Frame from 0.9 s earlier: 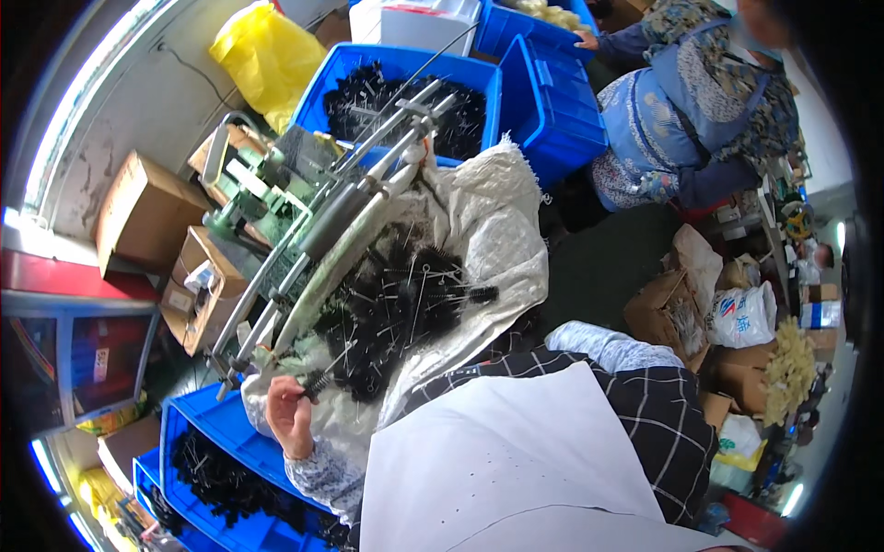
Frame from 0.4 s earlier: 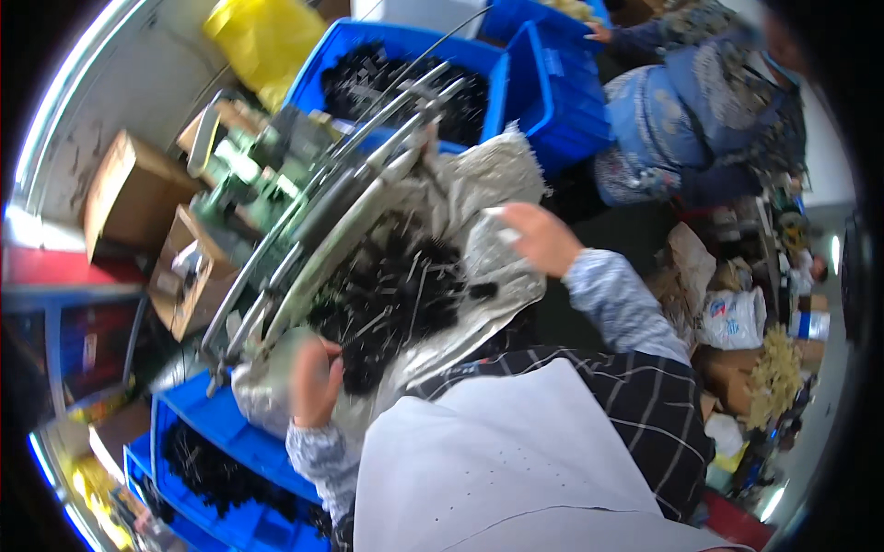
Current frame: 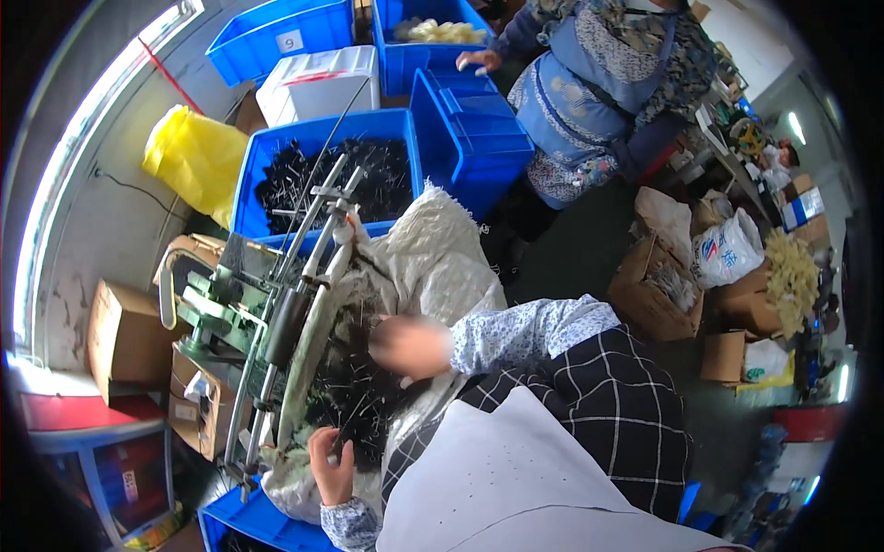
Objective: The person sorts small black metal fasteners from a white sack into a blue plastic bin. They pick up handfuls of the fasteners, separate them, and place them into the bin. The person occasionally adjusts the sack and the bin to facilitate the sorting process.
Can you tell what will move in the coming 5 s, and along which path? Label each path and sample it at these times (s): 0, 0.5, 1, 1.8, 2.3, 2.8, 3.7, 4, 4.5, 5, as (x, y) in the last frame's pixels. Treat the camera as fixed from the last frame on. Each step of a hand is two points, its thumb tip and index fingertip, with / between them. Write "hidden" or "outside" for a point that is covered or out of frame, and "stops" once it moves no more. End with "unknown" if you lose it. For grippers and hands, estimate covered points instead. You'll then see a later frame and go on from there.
small black wire-stem brush: (340, 442) (320, 442) hidden hidden hidden hidden hidden hidden hidden hidden
left hand: (348, 448)/(336, 435) (324, 465)/(310, 457) (329, 452)/(303, 440) (343, 451)/(324, 433) (329, 450)/(312, 436) (322, 454)/(301, 440) (325, 450)/(298, 436) (313, 454)/(290, 440) (325, 457)/(303, 444) (349, 441)/(328, 428)
right hand: (405, 383)/(371, 353) (338, 412)/(312, 394) (348, 391)/(333, 376) (420, 404)/(401, 404) (420, 408)/(402, 408) (425, 167)/(431, 122) (450, 80)/(461, 91) (445, 86)/(455, 100) (432, 208)/(422, 200) (400, 214)/(396, 195)

